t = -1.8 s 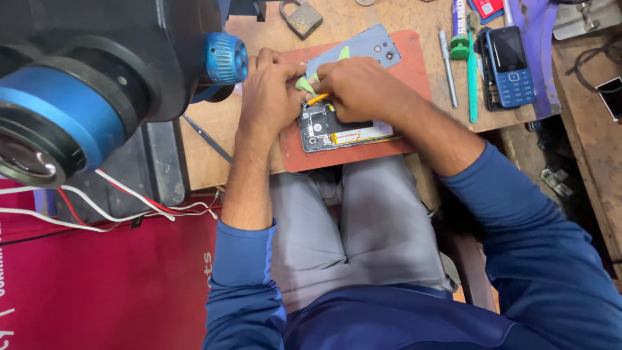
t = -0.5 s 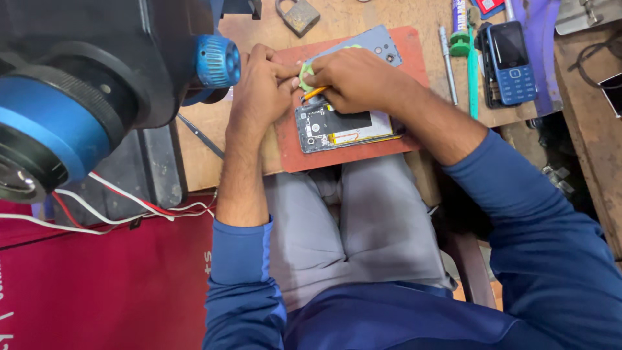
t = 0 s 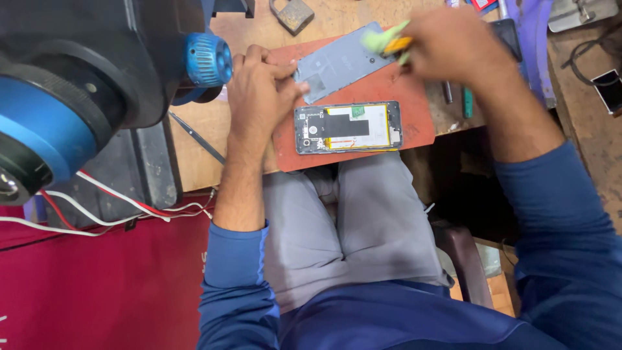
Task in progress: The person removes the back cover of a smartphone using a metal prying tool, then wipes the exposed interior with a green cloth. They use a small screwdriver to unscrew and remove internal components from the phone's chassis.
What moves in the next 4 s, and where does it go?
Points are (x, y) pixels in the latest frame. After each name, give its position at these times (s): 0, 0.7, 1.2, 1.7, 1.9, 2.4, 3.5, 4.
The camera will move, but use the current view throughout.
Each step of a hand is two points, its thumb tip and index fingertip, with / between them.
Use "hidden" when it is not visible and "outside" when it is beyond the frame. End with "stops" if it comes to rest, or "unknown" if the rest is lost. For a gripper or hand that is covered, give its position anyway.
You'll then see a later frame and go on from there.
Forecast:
green cloth: (384, 41) (440, 43) stops
orange precision screwdriver: (398, 44) (397, 113) (381, 115) (373, 119) (368, 122) (357, 128) (350, 134) (356, 135)
opened smartphone with exposed battery: (348, 127) (368, 125) (369, 119) (368, 122) stops
grey-blue phone back cover: (341, 62) (332, 74) (319, 75) stops
left hand: (306, 91)/(295, 65) (289, 87)/(283, 73) (342, 156)/(317, 98) (339, 159)/(314, 100) (341, 160)/(314, 100) (351, 183)/(315, 102) (347, 162)/(316, 104) (345, 163)/(316, 106)
right hand: (412, 55)/(399, 41) (392, 152)/(390, 100) (373, 130)/(396, 88) (364, 134)/(392, 106) (359, 137)/(383, 107) (355, 141)/(363, 114) (355, 151)/(355, 123) (363, 142)/(358, 114)

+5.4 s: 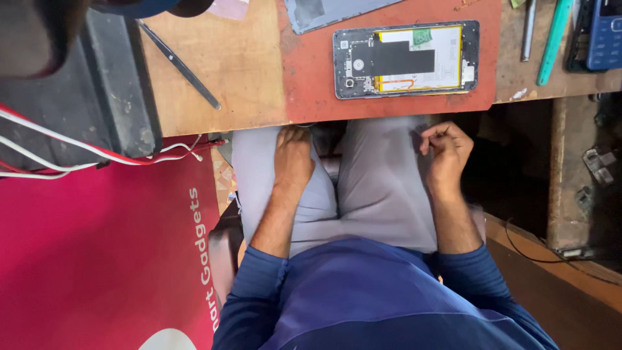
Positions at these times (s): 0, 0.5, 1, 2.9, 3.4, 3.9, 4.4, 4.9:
left hand: (305, 157)/(308, 135) (302, 146)/(316, 133) (308, 144)/(316, 133) (354, 29)/(351, 24) (351, 33)/(348, 29) (355, 46)/(353, 41) (363, 148)/(367, 135) (349, 174)/(342, 145)
right hand: (435, 139)/(426, 134) (431, 135)/(419, 131) (422, 141)/(412, 139) unknown

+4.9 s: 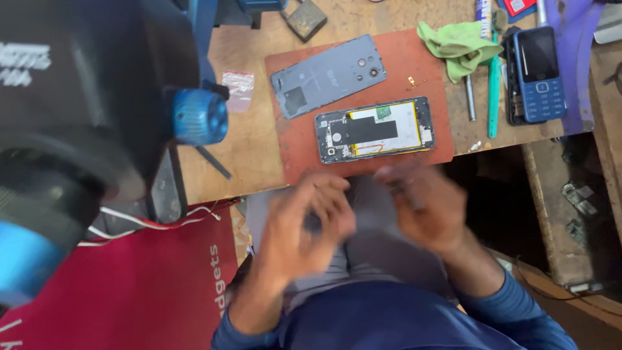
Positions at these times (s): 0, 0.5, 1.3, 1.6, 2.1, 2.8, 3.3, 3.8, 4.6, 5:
orange precision screwdriver: hidden (453, 141) (458, 127) (452, 127) (450, 125) (373, 119) (366, 120) (350, 123) (310, 142) (358, 109)
left hand: (349, 205)/(341, 186) (353, 164)/(347, 164) (348, 153)/(341, 149) (350, 152)/(344, 149) (350, 153)/(345, 152) (322, 88)/(323, 76) (321, 92)/(326, 79) (297, 100)/(302, 89) (341, 170)/(321, 122) (350, 177)/(319, 121)
right hand: (393, 180)/(389, 172) (433, 146)/(441, 136) (440, 133)/(444, 123) (432, 135)/(439, 122) (431, 132)/(436, 120) (360, 133)/(393, 104) (355, 134)/(380, 105) (349, 135)/(357, 112) (328, 147)/(317, 135) (353, 123)/(379, 88)

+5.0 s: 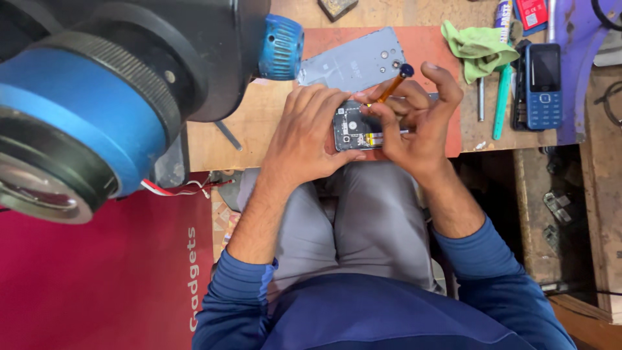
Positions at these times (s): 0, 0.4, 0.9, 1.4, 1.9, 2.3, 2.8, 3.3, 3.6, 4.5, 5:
orange precision screwdriver: (390, 88) (387, 94) (369, 110) (332, 160) (329, 159) (391, 103) (387, 103) (384, 100) (380, 99) (389, 99) (412, 83)
left hand: (363, 159)/(344, 94) (363, 158)/(343, 95) (373, 163)/(342, 90) (355, 152)/(345, 111) (344, 150)/(348, 111) (365, 161)/(350, 121) (364, 158)/(352, 121) (365, 155)/(350, 120) (362, 157)/(350, 122) (364, 157)/(352, 121) (370, 127)/(367, 119)
right hand: (379, 104)/(419, 70) (375, 107)/(402, 80) (371, 121)/(386, 97) (352, 139)/(349, 114) (359, 158)/(339, 147) (380, 112)/(413, 88) (375, 115)/(400, 91) (365, 119)/(398, 87) (371, 121)/(395, 86) (371, 114)/(404, 80) (393, 100)/(446, 61)

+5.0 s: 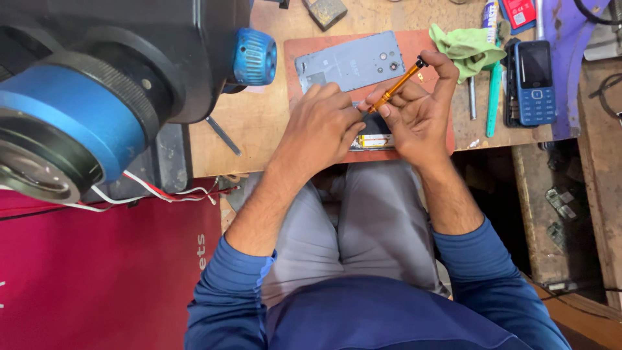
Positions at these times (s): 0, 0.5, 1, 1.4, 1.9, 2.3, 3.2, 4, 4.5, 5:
orange precision screwdriver: (396, 87) (414, 78) (379, 74) (359, 84) (363, 76) (359, 79) (360, 83) (369, 68) (390, 64) (387, 61)
left hand: (359, 130)/(356, 123) (326, 85)/(340, 61) (357, 158)/(333, 99) (356, 156)/(331, 99) (354, 153)/(331, 99) (355, 155)/(333, 101) (354, 156)/(333, 102) (354, 156)/(331, 101) (356, 100)/(355, 92) (319, 95)/(324, 73)
right hand: (380, 104)/(425, 63) (394, 92)/(451, 58) (367, 89)/(400, 52) (360, 100)/(368, 68) (355, 98)/(372, 60) (359, 97)/(366, 61) (360, 97)/(370, 61) (360, 87)/(382, 46) (375, 77)/(422, 37) (377, 77)/(422, 38)

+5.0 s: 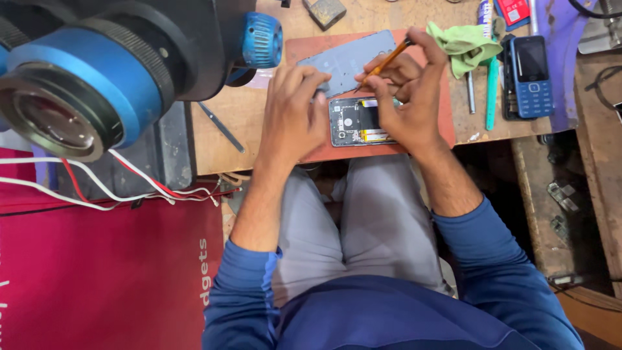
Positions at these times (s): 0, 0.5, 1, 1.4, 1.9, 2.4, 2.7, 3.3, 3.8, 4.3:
orange precision screwdriver: (384, 63) (360, 75) (342, 86) (342, 80) (344, 81) (351, 71) (364, 64) (382, 52) (388, 53) (369, 58)
left hand: (320, 99)/(324, 78) (352, 157)/(319, 86) (351, 154)/(311, 85) (352, 154)/(311, 90) (353, 154)/(313, 87) (354, 156)/(314, 85) (329, 107)/(323, 93) (335, 90)/(331, 92) (327, 85)/(320, 83) (317, 66)/(316, 62)
right hand: (375, 79)/(415, 39) (349, 93)/(377, 54) (339, 98)/(344, 68) (341, 100)/(351, 57) (345, 98)/(353, 66) (340, 90)/(360, 50) (353, 78)/(388, 37) (368, 67)/(418, 23) (372, 66)/(422, 22) (358, 70)/(399, 30)

